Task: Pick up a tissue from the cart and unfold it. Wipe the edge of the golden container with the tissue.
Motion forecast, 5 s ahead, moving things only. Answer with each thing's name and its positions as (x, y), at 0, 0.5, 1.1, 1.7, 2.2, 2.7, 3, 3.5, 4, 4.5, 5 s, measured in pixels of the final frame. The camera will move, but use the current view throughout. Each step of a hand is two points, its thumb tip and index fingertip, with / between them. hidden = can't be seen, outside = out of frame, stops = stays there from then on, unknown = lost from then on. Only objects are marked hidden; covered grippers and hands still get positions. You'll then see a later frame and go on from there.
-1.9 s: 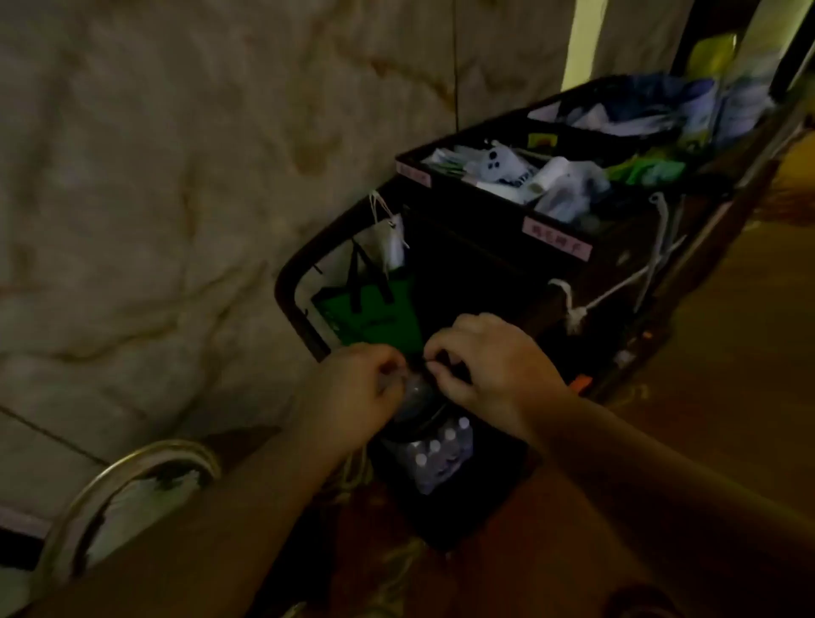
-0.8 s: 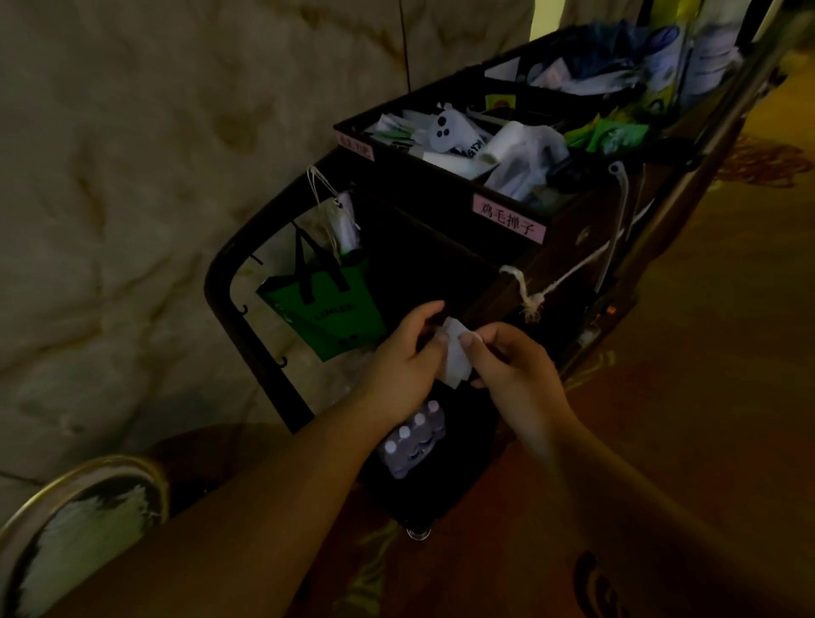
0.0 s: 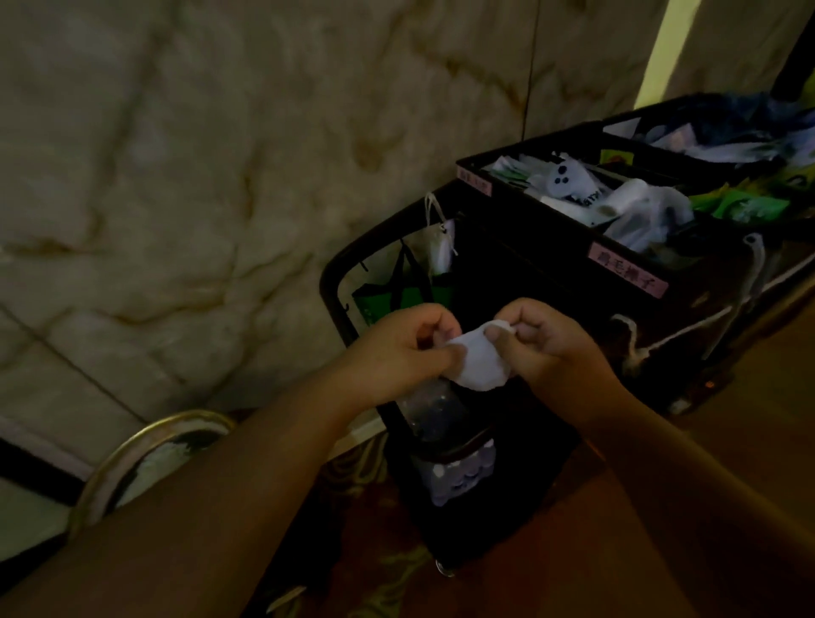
white tissue: (481, 357) (353, 358) (32, 476) outside (56, 590) (123, 584) (156, 582) (169, 564) (163, 580) (152, 588) (202, 538)
left hand: (461, 349)/(460, 347) (318, 351)/(321, 349) outside outside (12, 598)/(20, 589) (84, 589)/(88, 588) (128, 583)/(130, 582) (143, 565)/(131, 558) (125, 583)/(124, 580) (128, 606)/(132, 582) (128, 607)/(129, 583)
right hand: (492, 328)/(493, 341) (370, 331)/(378, 339) (58, 445)/(52, 459) outside (68, 553)/(66, 561) (139, 556)/(141, 557) (171, 563)/(169, 564) (180, 543)/(181, 523) (173, 552)/(167, 544) (151, 582)/(151, 571) (209, 533)/(203, 529)

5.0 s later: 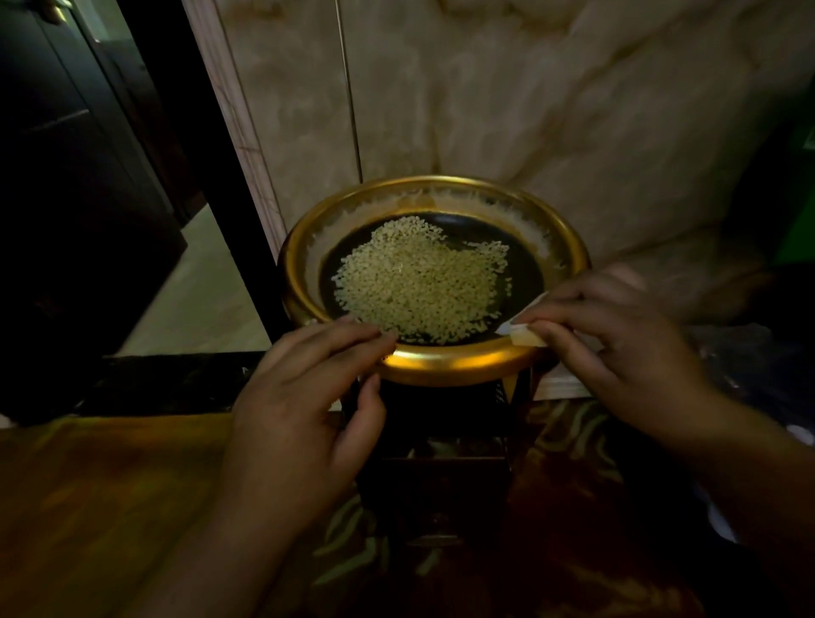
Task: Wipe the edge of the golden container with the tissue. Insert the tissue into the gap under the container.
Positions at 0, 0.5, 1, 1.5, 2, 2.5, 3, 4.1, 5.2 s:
white tissue: (521, 326) (400, 358) (462, 353) (529, 329) (412, 361) (402, 359) (495, 349) (581, 316) (456, 529)
left hand: (371, 377)/(384, 335) (367, 381)/(380, 338) (367, 387)/(382, 335) (365, 389)/(382, 336) (366, 400)/(378, 342) (366, 402)/(384, 339) (366, 400)/(383, 338) (372, 407)/(385, 340) (439, 527)/(445, 515)
right hand: (540, 320)/(517, 314) (409, 347)/(404, 336) (477, 337)/(461, 328) (545, 318)/(524, 310) (430, 351)/(423, 342) (416, 347)/(401, 335) (513, 334)/(489, 323) (600, 317)/(588, 286) (468, 532)/(456, 495)

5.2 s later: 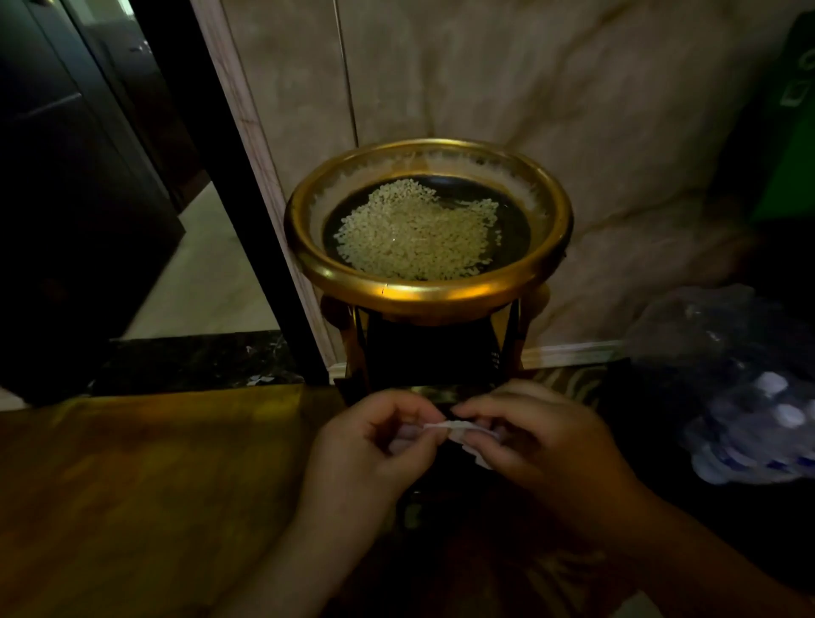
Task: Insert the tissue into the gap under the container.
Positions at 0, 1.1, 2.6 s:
white tissue: (452, 436) (428, 372) hidden
left hand: (437, 439)/(442, 424) (414, 371)/(408, 377) (431, 352)/(415, 329)
right hand: (462, 439)/(452, 411) (442, 364)/(440, 361) (439, 343)/(436, 327)

